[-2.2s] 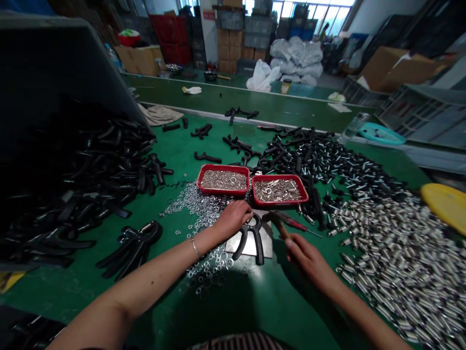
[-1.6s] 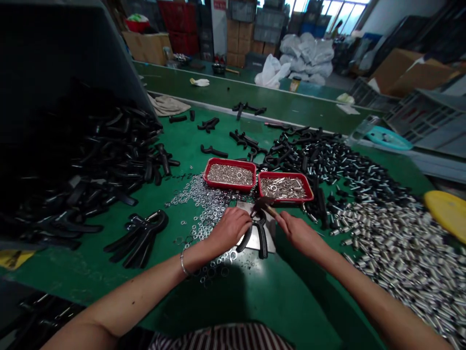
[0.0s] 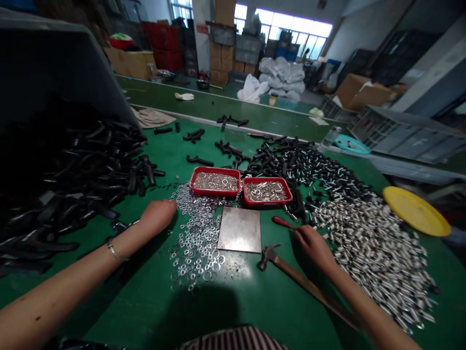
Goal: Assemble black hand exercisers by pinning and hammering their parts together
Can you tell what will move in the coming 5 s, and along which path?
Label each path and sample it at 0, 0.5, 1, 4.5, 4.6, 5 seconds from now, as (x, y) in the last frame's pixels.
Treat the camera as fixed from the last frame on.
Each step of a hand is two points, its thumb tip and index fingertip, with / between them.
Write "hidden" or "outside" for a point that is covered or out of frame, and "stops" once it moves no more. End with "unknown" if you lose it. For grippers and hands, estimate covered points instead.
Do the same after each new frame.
steel coil spring: hidden (306, 209) (257, 248) hidden (257, 254) (221, 227)
left hand: (171, 210)/(173, 212) (166, 203)/(168, 202) (171, 210)/(172, 209) unknown
right hand: (294, 231)/(291, 230) (300, 210)/(301, 210) (262, 244)/(260, 240) unknown

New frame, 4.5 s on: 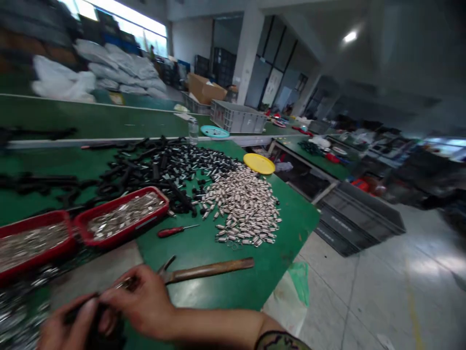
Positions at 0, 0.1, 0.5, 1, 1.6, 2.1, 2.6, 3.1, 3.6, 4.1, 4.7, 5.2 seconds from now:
black slotted exerciser handle: hidden hidden outside (104, 330) outside (35, 325) (64, 316) (89, 309) (85, 318) (74, 319) (81, 316) (69, 336)
steel coil spring: hidden (124, 304) (3, 341) (113, 309) outside (18, 303) (42, 295) (62, 288) (61, 287) (59, 291) (70, 294) (54, 330)
black-knobbed adjusting screw: hidden hidden hidden hidden hidden hidden hidden (200, 206) (110, 279) (89, 300) (95, 303) (86, 321)

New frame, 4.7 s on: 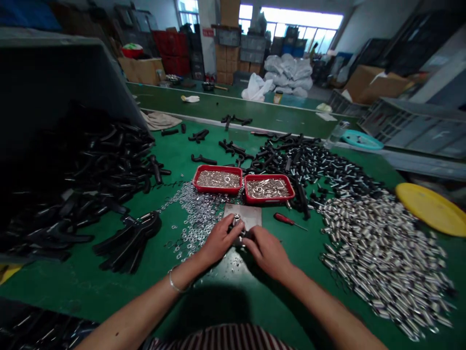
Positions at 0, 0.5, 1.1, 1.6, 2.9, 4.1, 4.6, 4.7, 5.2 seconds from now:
wooden-handled claw hammer: (305, 279) (305, 279) (305, 279) (305, 279) (288, 270) (285, 242) (281, 239) (281, 232) (287, 243)
black slotted exerciser handle: (237, 235) (230, 240) (239, 241) (236, 242) (237, 222) (237, 225) (238, 225) (238, 230) (238, 242)
steel coil spring: (237, 220) (227, 232) (239, 236) (234, 228) (251, 220) (250, 221) (251, 222) (250, 230) (256, 237)
left hand: (239, 223)/(239, 228) (240, 232)/(239, 232) (244, 232)/(245, 235) (238, 227)/(240, 229) (260, 187)/(259, 190) (246, 235)/(246, 204) (243, 238)/(243, 206) (244, 240)/(241, 210) (242, 255)/(242, 226)
right hand: (244, 235)/(243, 245) (248, 234)/(243, 253) (249, 233)/(242, 249) (242, 243)/(245, 241) (283, 248)/(283, 249) (278, 240)/(278, 246) (272, 228)/(270, 226) (269, 228)/(268, 217) (256, 236)/(255, 235)

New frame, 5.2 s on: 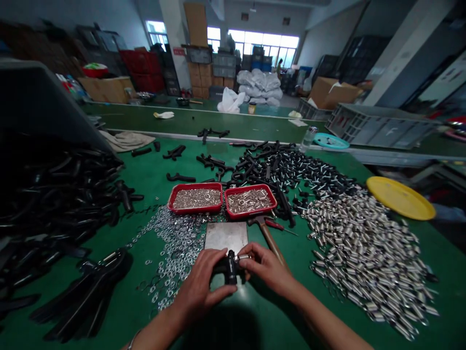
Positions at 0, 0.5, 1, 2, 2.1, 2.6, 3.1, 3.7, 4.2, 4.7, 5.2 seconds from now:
black slotted exerciser handle: (225, 267) (245, 295) (252, 308) (235, 281) (236, 280) (234, 283) (222, 263) stops
black curved exerciser handle: hidden hidden hidden (207, 273) (209, 273) (225, 253) (224, 241) (209, 247) stops
steel coil spring: (244, 259) (258, 292) (259, 291) (232, 246) (233, 245) (239, 252) (230, 242) (230, 242) (230, 242) (230, 242) hidden
small metal pin: hidden hidden hidden hidden hidden hidden hidden hidden (245, 220) (235, 233) (226, 230)
left hand: (229, 284)/(226, 251) (291, 219)/(299, 215) (305, 213)/(305, 212) (215, 246)/(219, 254) (218, 245)/(221, 252) (226, 261)/(226, 257) (227, 232)/(223, 231) (239, 200)/(238, 200) (238, 201)/(238, 201) (237, 199)/(237, 199) (217, 239)/(215, 242)
right hand: (241, 261)/(241, 259) (261, 296)/(254, 286) (266, 293)/(255, 305) (225, 253)/(228, 254) (227, 251)/(229, 252) (229, 262)/(229, 266) (241, 219)/(241, 215) (247, 198)/(246, 200) (246, 215)/(245, 215) (236, 232)/(237, 237) (233, 231)/(232, 232)

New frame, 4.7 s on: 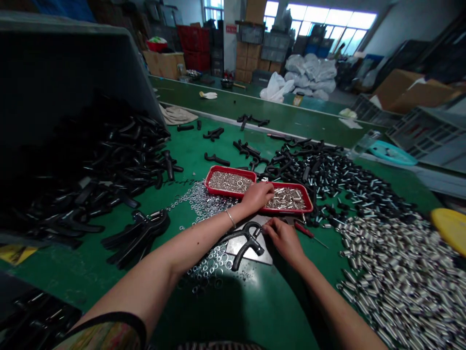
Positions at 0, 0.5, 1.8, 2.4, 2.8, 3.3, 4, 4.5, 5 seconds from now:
wooden-handled claw hammer: (293, 226) (293, 226) (294, 260) (354, 262) (359, 265) stops
red-handled screwdriver: (308, 233) (308, 233) (308, 233) (308, 233) (300, 257) (278, 223) (256, 213) (274, 220) (265, 224)
black slotted exerciser handle: (243, 250) (243, 251) (252, 240) (254, 244) (252, 245) (258, 249) stops
black curved exerciser handle: (234, 234) (240, 232) (243, 231) (241, 244) (237, 239) (241, 244) stops
steel coil spring: (256, 233) hidden (258, 231) (258, 223) (250, 223) stops
small metal pin: (264, 227) (255, 221) hidden hidden hidden hidden hidden hidden hidden
left hand: (272, 194)/(271, 193) (247, 228)/(245, 230) (251, 248)/(248, 224) (247, 234)/(243, 215) (240, 237)/(243, 224) (248, 242)/(248, 229) stops
right hand: (266, 226)/(265, 231) (262, 224)/(260, 225) (286, 258)/(280, 233) (333, 252)/(327, 236) (306, 262)/(305, 260) (275, 221)/(276, 221) (250, 221)/(254, 219) (270, 222)/(272, 220) (258, 226)/(263, 224)

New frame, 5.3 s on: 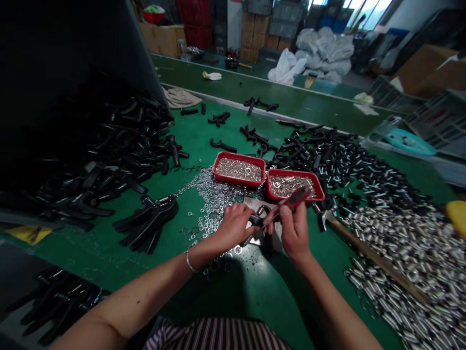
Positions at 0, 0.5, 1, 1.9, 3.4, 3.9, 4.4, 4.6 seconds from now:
red-handled screwdriver: (288, 203) (281, 205) (274, 202) (311, 259) (311, 259) (311, 259) (311, 259) hidden
small metal pin: hidden hidden hidden (284, 203) (279, 226) (263, 220) (264, 217) hidden
small metal rivet cap: hidden hidden hidden hidden (239, 182) (238, 216) (257, 216) hidden
left hand: (259, 229)/(256, 218) (258, 230)/(255, 217) (257, 230)/(254, 217) (235, 172)/(237, 171) (237, 181)/(237, 179) (238, 219)/(238, 217) (258, 219)/(256, 220) (262, 219)/(258, 219)
right hand: (279, 206)/(277, 205) (275, 209)/(275, 208) (267, 207)/(269, 206) (287, 206)/(283, 203) (284, 224)/(283, 223) (265, 221)/(263, 223) (264, 224)/(260, 224) (281, 230)/(276, 224)

